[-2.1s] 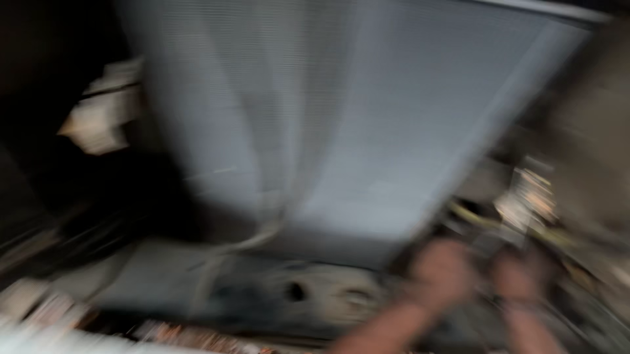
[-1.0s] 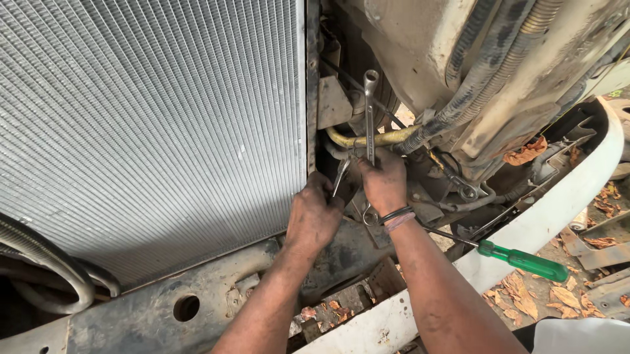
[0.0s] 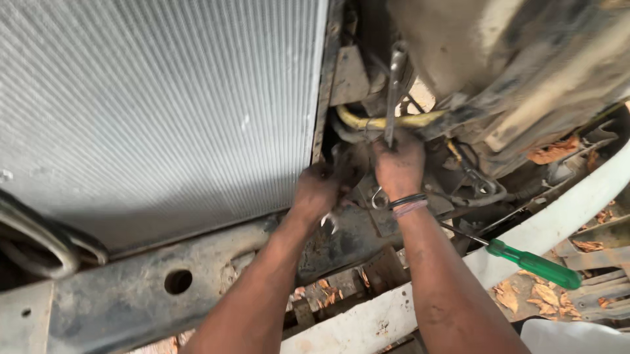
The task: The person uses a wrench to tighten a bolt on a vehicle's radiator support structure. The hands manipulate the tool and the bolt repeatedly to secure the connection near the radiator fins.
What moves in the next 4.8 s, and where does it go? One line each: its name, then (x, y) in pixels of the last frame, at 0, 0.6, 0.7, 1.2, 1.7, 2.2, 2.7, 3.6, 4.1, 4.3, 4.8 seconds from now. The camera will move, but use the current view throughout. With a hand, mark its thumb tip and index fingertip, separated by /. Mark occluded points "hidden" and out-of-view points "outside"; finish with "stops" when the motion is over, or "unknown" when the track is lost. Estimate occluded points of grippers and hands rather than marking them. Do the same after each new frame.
long steel ring spanners: (390, 126) (381, 125) (383, 126) (384, 129) (377, 133) (378, 134) (385, 132) (393, 128) stops
short open-ended wrench: (333, 202) (349, 148) (354, 142) hidden hidden hidden hidden hidden (349, 108) (349, 108) hidden
left hand: (344, 169)/(341, 177) (353, 110)/(359, 126) (356, 112)/(362, 130) (341, 117)/(344, 115) (341, 138)/(346, 127) (347, 119)/(352, 123) (339, 113)/(350, 119) (342, 117)/(344, 113) (341, 117)/(350, 125) (342, 118)/(345, 115) (341, 113)/(347, 118)
right hand: (379, 139)/(384, 141) (370, 140)/(378, 145) (372, 139)/(377, 146) (374, 141)/(374, 144) (369, 141)/(367, 144) (371, 139)/(368, 140) (378, 137)/(377, 136) (387, 136)/(383, 135) stops

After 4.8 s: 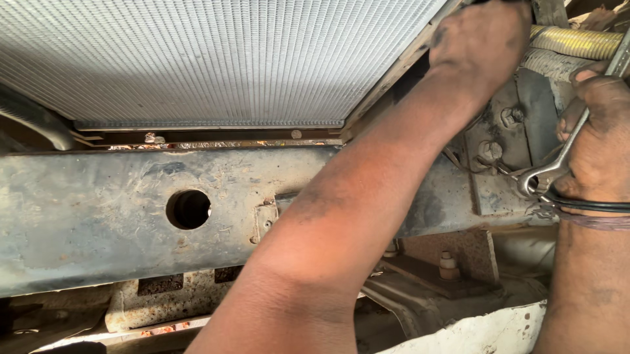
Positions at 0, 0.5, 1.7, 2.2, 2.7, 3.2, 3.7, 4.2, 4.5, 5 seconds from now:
long steel ring spanners: (612, 71) (613, 71) (612, 70) outside outside outside outside (579, 7) outside outside
left hand: (501, 20)/(497, 35) (506, 7)/(494, 29) (490, 41)/(488, 26) (491, 35)/(506, 21) (482, 40)/(488, 26) (490, 46)/(488, 26) (494, 37)/(497, 15) (491, 48)/(473, 40) (487, 43)/(479, 30) (489, 39)/(487, 15)
right hand: (589, 82)/(580, 80) (589, 83)/(585, 85) (598, 108)/(606, 53) (619, 81)/(618, 77) outside outside outside (530, 46)/(528, 50) (606, 52)/(603, 48) outside

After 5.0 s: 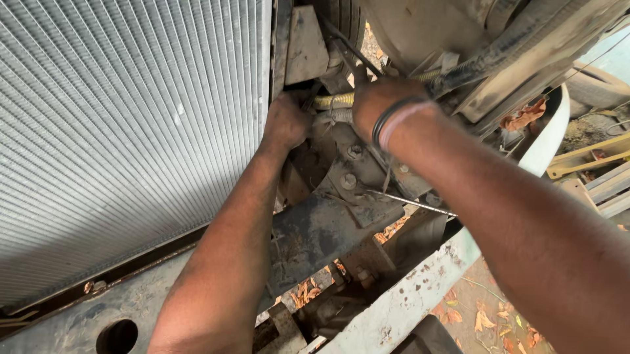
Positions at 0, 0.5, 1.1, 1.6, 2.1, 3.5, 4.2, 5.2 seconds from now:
long steel ring spanners: (357, 77) (334, 108) (357, 77) (329, 97) (352, 78) (356, 67) (355, 76) (337, 87)
right hand: (381, 122)/(381, 115) (326, 123)/(328, 120) (373, 113)/(374, 101) (322, 129)/(328, 128) (367, 118)/(371, 117) (370, 108)/(373, 104) (364, 114)/(366, 112) (324, 120)/(327, 118)

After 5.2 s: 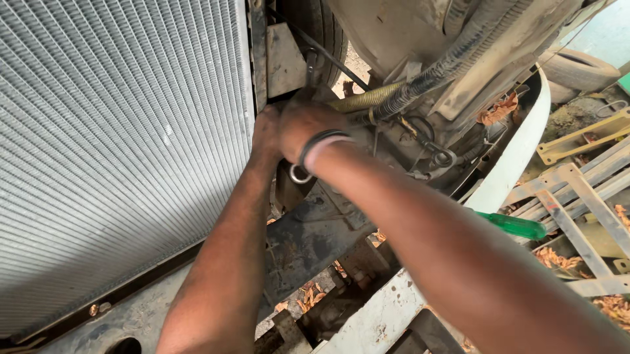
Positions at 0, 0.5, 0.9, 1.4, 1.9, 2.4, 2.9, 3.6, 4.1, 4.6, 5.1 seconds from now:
long steel ring spanners: (308, 93) (335, 79) (332, 72) (316, 95) (336, 88) (339, 99) (337, 117) (328, 128) (327, 128) (333, 127) (333, 131)
left hand: (295, 120)/(283, 118) (292, 120)/(291, 99) (288, 123)/(289, 100) (290, 116)/(290, 104) (288, 125)/(288, 119) (290, 122)/(289, 116) (295, 115)/(295, 110) (296, 138)/(294, 127) (283, 128)/(279, 121) (290, 135)/(290, 133) (287, 150)/(282, 134)
right hand: (299, 126)/(303, 124) (342, 116)/(345, 115) (352, 113)/(356, 110) (304, 126)/(314, 119) (339, 126)/(342, 100) (341, 130)/(344, 91) (331, 149)/(340, 100) (319, 162)/(331, 119) (322, 160)/(331, 115) (332, 160)/(338, 113) (334, 160)/(338, 113)

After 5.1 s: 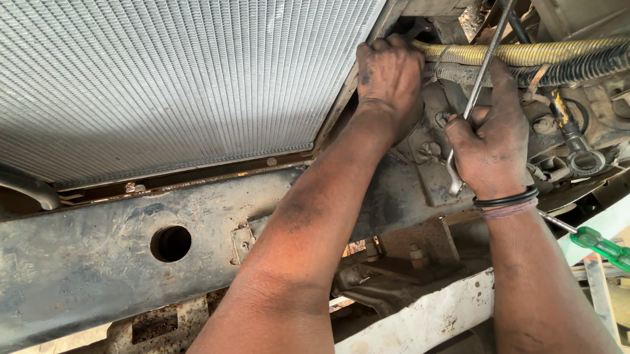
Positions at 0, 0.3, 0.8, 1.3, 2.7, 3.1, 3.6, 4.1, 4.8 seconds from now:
long steel ring spanners: (477, 87) (469, 84) (473, 83) (487, 80) (471, 0) (455, 12) (454, 9) (460, 6) (490, 23)
left hand: (399, 92)/(399, 71) (415, 78)/(416, 75) (395, 75)/(399, 69) (425, 64)/(423, 72) (406, 45)/(398, 43) (398, 55)/(397, 53) (409, 44)/(405, 43) (403, 49)/(400, 50) (420, 71)/(414, 67)
right hand: (460, 124)/(498, 63) (453, 123)/(488, 69) (453, 125)/(492, 66) (459, 125)/(498, 71) outside outside outside (466, 1)/outside (488, 3)/(475, 2)

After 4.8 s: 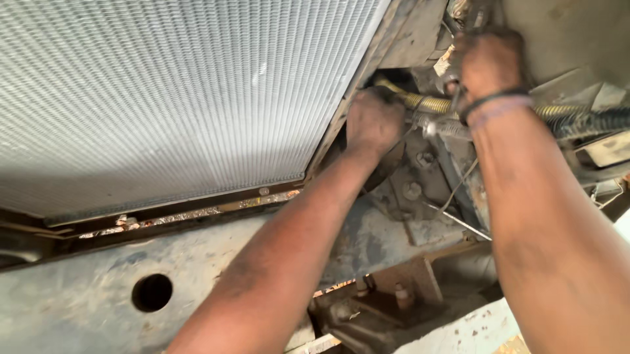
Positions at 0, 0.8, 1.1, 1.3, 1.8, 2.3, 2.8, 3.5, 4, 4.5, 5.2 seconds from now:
long steel ring spanners: (463, 64) (454, 111) (444, 104) (440, 102) (449, 99) (446, 101) (443, 98) (448, 100) (450, 99) (449, 98) (453, 92)
short open-ended wrench: hidden (387, 106) (388, 99) (389, 94) (391, 83) (391, 82) (391, 81) (385, 86) (382, 85) (381, 81) (381, 80)
left hand: (398, 107)/(392, 103) (388, 129)/(372, 129) (381, 113)/(376, 93) (373, 123)/(380, 82) (376, 97)/(377, 97) (386, 100)/(389, 101) (378, 98)/(379, 97) (369, 100)/(371, 106) (374, 98)/(370, 107) (374, 91)/(371, 93) (377, 87)/(378, 96)
right hand: (460, 46)/(448, 44) (434, 106)/(433, 105) (428, 103)/(425, 99) (425, 102)/(422, 98) (433, 98)/(431, 94) (430, 98)/(427, 96) (433, 101)/(427, 96) (438, 101)/(434, 96) (445, 98)/(440, 95) (431, 97)/(424, 94) (444, 98)/(437, 89)

